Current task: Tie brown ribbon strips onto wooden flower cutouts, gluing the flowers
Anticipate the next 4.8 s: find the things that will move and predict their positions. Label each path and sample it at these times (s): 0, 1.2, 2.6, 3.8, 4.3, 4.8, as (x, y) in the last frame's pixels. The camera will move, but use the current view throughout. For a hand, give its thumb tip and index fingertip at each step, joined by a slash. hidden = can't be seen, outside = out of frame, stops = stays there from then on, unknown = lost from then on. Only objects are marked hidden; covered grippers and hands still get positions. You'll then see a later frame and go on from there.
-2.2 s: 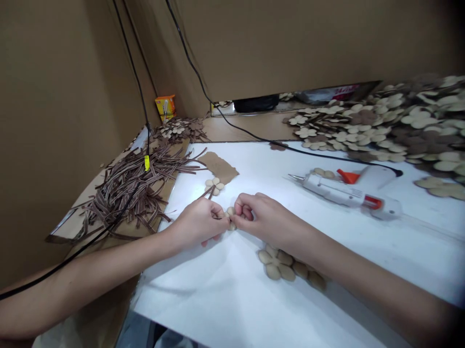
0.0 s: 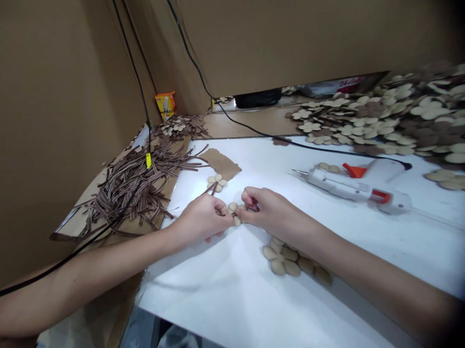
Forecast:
flower cutout with brown ribbon: (233, 214) (243, 211) (233, 198) (234, 201) (231, 203) (230, 203)
left hand: (226, 221)/(225, 227) (223, 202)/(216, 207) (240, 196)/(236, 205) (241, 199)/(239, 203) (239, 197)/(228, 209) (236, 197)/(226, 209)
right hand: (241, 210)/(252, 208) (241, 201)/(240, 203) (243, 212)/(252, 223) (239, 208)/(243, 221) (241, 208)/(247, 223) (233, 216)/(244, 234)

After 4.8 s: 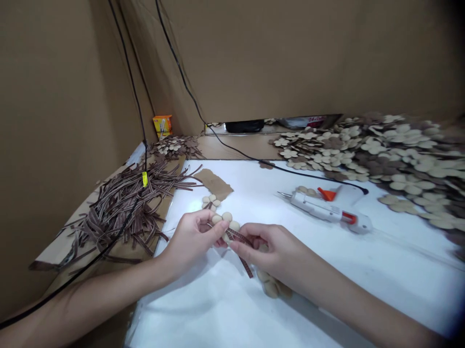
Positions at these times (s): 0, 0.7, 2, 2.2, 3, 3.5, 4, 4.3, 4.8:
flower cutout with brown ribbon: (226, 225) (227, 229) (231, 235) (230, 235) (231, 234) (228, 235) stops
left hand: (233, 220)/(223, 232) (236, 226)/(234, 233) (238, 235)/(235, 242) (238, 236)/(233, 243) (238, 233)/(234, 244) (236, 232)/(230, 245) (236, 234)/(230, 251) (237, 235)/(229, 250) (236, 233)/(227, 245)
right hand: (230, 239)/(239, 256) (237, 237)/(251, 252) (238, 223)/(244, 234) (240, 224)/(245, 237) (240, 224)/(247, 232) (237, 224)/(245, 233) (238, 223)/(243, 229) stops

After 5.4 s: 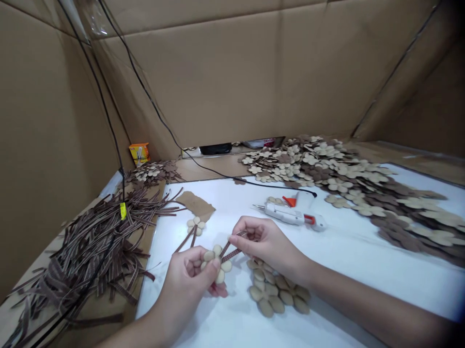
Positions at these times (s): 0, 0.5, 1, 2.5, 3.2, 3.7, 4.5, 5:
flower cutout with brown ribbon: (217, 262) (217, 261) (214, 251) (217, 259) (215, 248) (213, 249) stops
left hand: (224, 257)/(221, 272) (224, 255)/(219, 272) (221, 250)/(217, 265) (218, 254)/(224, 268) (215, 245)/(219, 265) (212, 246)/(216, 265) (213, 247)/(215, 266) (214, 242)/(218, 263)
right hand: (227, 243)/(234, 242) (227, 239)/(235, 239) (255, 195)/(246, 205) (228, 266)/(219, 258) (247, 225)/(249, 239) (256, 202)/(264, 229) (235, 216)/(229, 235) (230, 225)/(217, 228)

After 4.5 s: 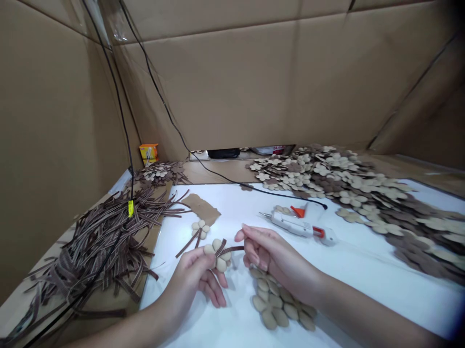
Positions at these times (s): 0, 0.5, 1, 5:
flower cutout with brown ribbon: (219, 254) (217, 256) (229, 281) (167, 204)
left hand: (218, 251)/(220, 270) (219, 246)/(222, 268) (236, 283)/(223, 306) (175, 235)/(180, 234)
right hand: (242, 222)/(235, 240) (236, 231)/(223, 233) (239, 235)/(231, 240) (327, 213)/(298, 205)

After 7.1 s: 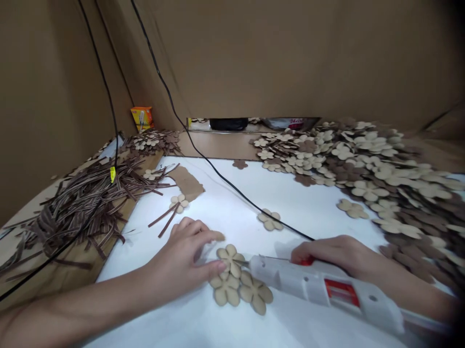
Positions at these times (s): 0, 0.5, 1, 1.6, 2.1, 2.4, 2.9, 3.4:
white hot glue gun: hidden (323, 287) (327, 290) (328, 288) (329, 287) (357, 280) (341, 298) (322, 319)
left hand: (226, 264)/(228, 242) (222, 261)/(234, 243) (221, 262)/(236, 241) (223, 260)/(230, 265) (225, 262)/(235, 253) (226, 258)/(236, 247) (219, 310)/(216, 266) (221, 304)/(219, 276)

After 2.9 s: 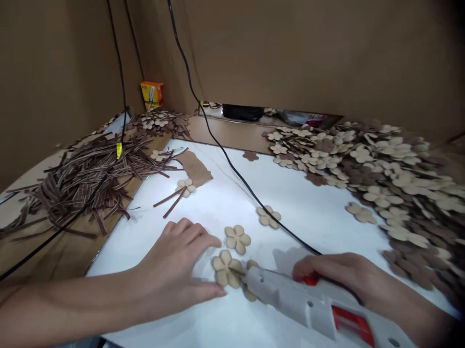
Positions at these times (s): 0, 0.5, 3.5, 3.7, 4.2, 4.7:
white hot glue gun: (342, 290) (318, 306) (329, 230) stops
beige flower cutout: (227, 269) (228, 271) (217, 269) stops
brown ribbon strip: hidden hidden hidden (73, 122) (142, 202) (188, 190)
left hand: (220, 291)/(221, 251) (223, 285)/(222, 260) (101, 170)/(104, 173) (80, 126)/(84, 136) (149, 143)/(162, 168) (158, 174)/(162, 166)

